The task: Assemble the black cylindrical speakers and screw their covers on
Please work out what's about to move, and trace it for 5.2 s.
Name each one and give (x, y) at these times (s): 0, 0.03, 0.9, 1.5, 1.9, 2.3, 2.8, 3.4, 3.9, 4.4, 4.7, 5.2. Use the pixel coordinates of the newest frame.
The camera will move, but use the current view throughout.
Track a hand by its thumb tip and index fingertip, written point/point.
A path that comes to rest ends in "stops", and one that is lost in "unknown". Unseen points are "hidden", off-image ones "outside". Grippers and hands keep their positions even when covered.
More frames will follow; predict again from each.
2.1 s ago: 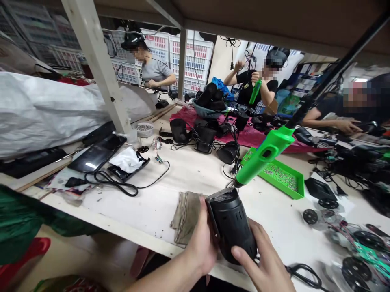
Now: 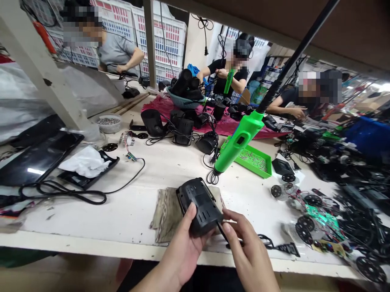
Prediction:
black speaker cover with bracket: (200, 205) (200, 206) (215, 224) (214, 226) (205, 217) (215, 220) (227, 217) (236, 209) (246, 207) (247, 219) (268, 214) (253, 208)
black speaker housing half: (184, 208) (184, 209) (195, 230) (195, 228) (190, 212) (196, 223) (198, 216) (199, 215) (194, 196) stops
motor module with circuit board and power cord: hidden hidden hidden hidden hidden hidden (208, 215) (221, 210) (233, 208) (239, 216) (230, 210) (227, 202)
left hand: (194, 202)/(209, 204) (194, 202)/(208, 204) (186, 196)/(213, 199) (192, 193)/(213, 196) (188, 190)/(207, 193) unknown
right hand: (225, 226)/(222, 213) (224, 227)/(222, 216) (212, 231)/(225, 198) (207, 207)/(214, 185) (198, 225)/(219, 190) (206, 221)/(221, 191) (218, 209)/(222, 191) (230, 204)/(228, 191) (256, 200)/(239, 197) (254, 214)/(244, 207) (280, 209)/(262, 198) (229, 220)/(236, 196)

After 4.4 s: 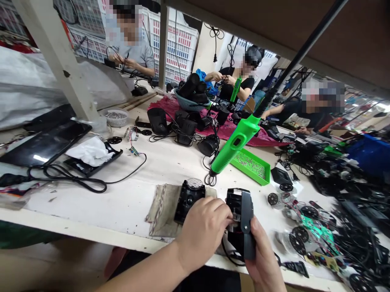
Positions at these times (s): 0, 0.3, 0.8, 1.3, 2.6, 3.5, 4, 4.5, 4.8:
black speaker cover with bracket: (241, 223) (263, 220) (245, 207) stops
motor module with circuit board and power cord: (233, 217) (224, 210) (222, 201) (212, 203) hidden (188, 201) (190, 201) (194, 204) (195, 204)
left hand: (229, 218)/(230, 225) (216, 206)/(216, 215) (207, 202)/(214, 206) (200, 198)/(203, 204) (186, 233)/(178, 184) (188, 222)/(184, 187) (190, 223)/(184, 185) (193, 224)/(188, 185) (193, 221)/(189, 185)
right hand: (247, 216)/(238, 210) (274, 214)/(257, 203) (223, 219)/(231, 198) (232, 213)/(234, 190) unknown

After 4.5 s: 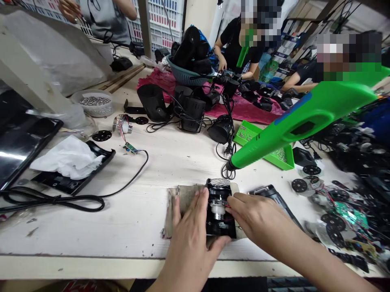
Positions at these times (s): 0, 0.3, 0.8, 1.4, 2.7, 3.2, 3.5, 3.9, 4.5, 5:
motor module with circuit board and power cord: (218, 208) (219, 209) (230, 203) (219, 207) (227, 196) (219, 206) (217, 206) (220, 208) stops
right hand: (233, 207)/(234, 215) (231, 206)/(235, 214) (249, 208)/(247, 209) (238, 208)/(237, 217) (248, 204)/(244, 209) (239, 209)/(234, 216) (239, 208)/(231, 215) (242, 204)/(235, 211) (233, 208)/(229, 210) (246, 210)/(243, 198)

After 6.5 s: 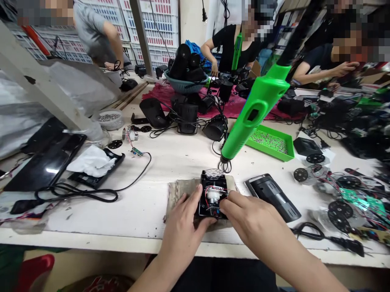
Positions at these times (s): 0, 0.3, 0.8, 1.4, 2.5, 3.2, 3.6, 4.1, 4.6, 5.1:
left hand: (209, 215)/(204, 185) (206, 214)/(202, 190) (207, 215)/(213, 213) (218, 215)/(220, 212) (205, 217)/(219, 208) (203, 218)/(215, 211) (206, 217)/(213, 212) (210, 215)/(217, 211) (219, 221)/(220, 213) (215, 217)/(220, 214)
right hand: (228, 209)/(225, 215) (227, 213)/(220, 217) (223, 212)/(219, 213) (252, 206)/(249, 208) (238, 205)/(240, 209) (219, 193)/(217, 199) (232, 218)/(233, 209) (241, 200)/(240, 207) (240, 208)/(235, 203) (241, 206)/(236, 208)

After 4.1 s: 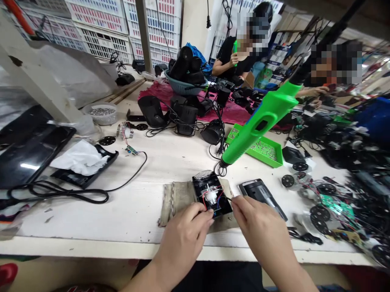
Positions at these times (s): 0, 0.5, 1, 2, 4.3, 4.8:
left hand: (208, 218)/(215, 215) (216, 224)/(217, 216) (212, 221)/(217, 217) (210, 215)/(214, 215) unknown
right hand: (239, 203)/(237, 210) (236, 211)/(231, 207) (237, 210)/(232, 211) (236, 223)/(223, 208) (268, 214)/(284, 192) (267, 224)/(283, 196)

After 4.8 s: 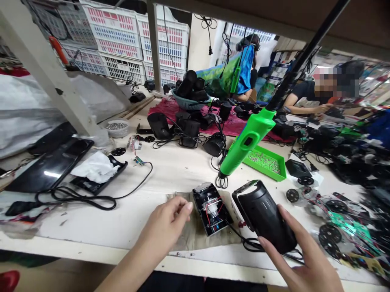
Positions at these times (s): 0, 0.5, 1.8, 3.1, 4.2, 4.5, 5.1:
black speaker cover with bracket: (264, 216) (267, 223) (260, 218) (240, 222) (214, 216) (219, 220) (219, 223)
black speaker housing half: (211, 208) (210, 210) (209, 218) (205, 214) (196, 222) (204, 223) (201, 225)
motor module with circuit board and power cord: (212, 208) (210, 210) (209, 218) (207, 214) hidden hidden hidden
left hand: (190, 204)/(189, 214) (198, 199)/(199, 196) (193, 208)/(194, 191) (188, 203)/(192, 191) (188, 213)/(193, 196) (211, 220)/(197, 196) (217, 223)/(200, 194)
right hand: (267, 239)/(281, 210) (270, 247)/(284, 218) (264, 235)/(275, 210) (242, 251)/(256, 213) (215, 235)/(227, 205) (226, 240)/(235, 209) (220, 245)/(235, 216)

